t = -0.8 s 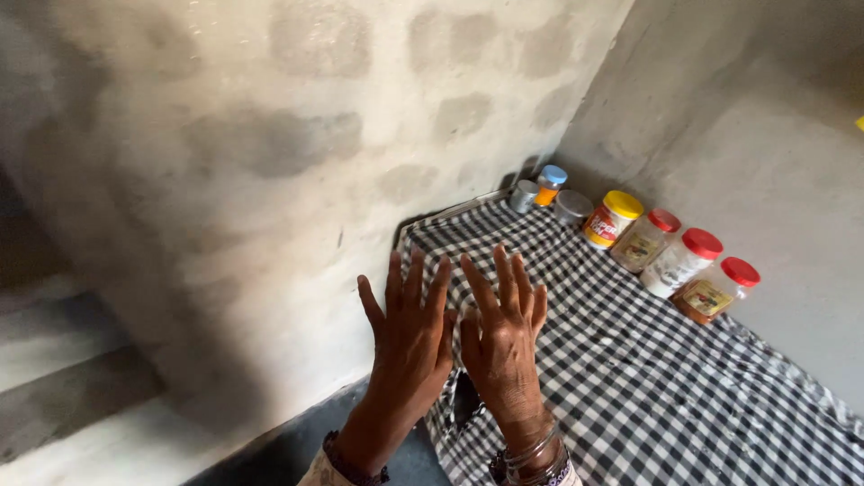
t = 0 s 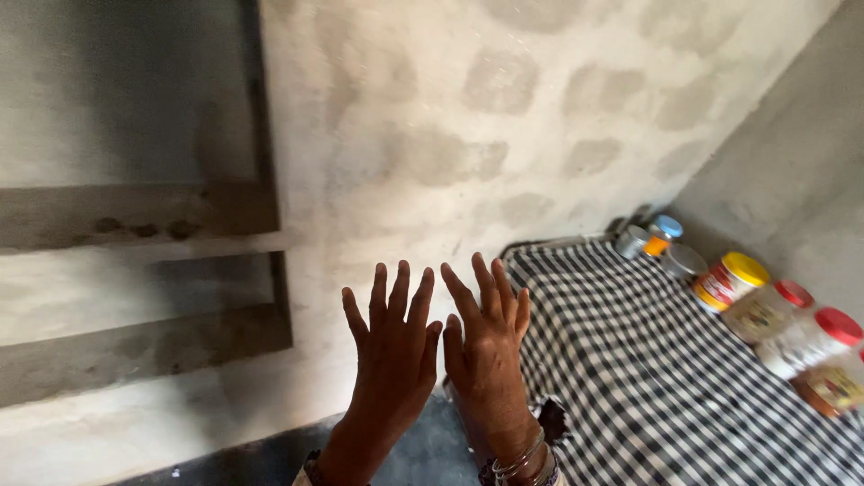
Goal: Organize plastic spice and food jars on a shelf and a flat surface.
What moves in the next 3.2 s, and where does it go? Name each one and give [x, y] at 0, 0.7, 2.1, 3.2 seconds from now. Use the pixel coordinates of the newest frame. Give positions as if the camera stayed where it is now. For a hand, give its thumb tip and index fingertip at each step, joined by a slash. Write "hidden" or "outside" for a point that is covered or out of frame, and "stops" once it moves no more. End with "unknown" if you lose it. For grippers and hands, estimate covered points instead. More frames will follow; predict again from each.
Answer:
left hand: [440, 325]/[427, 273] [184, 291]/[141, 238] outside outside
right hand: [454, 318]/[447, 272] [179, 284]/[136, 229] outside outside

